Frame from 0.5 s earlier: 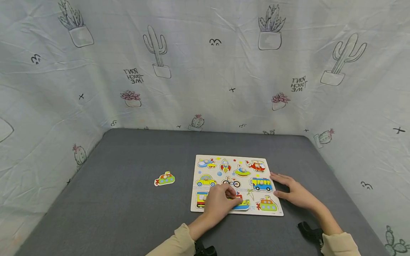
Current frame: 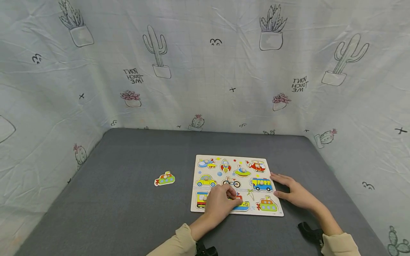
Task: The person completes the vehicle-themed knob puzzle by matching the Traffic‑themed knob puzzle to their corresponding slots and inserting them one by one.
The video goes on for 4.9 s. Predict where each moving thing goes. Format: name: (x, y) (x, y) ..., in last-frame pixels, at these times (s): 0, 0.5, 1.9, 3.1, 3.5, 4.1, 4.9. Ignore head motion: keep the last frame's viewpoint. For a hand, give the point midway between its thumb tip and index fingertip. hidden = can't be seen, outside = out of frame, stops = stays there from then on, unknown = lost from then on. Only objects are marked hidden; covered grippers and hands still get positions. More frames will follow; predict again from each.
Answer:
left hand: (238, 201) (238, 201) (205, 189) (158, 174) (161, 175) (165, 177) (170, 177)

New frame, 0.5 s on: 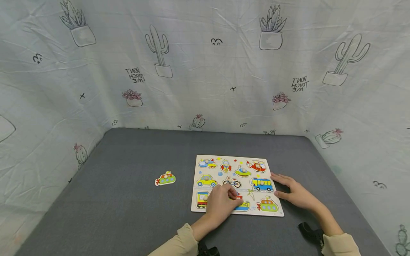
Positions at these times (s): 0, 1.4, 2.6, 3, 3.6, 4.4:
left hand: (238, 201) (206, 189) (159, 174) (162, 175) (165, 177) (170, 177)

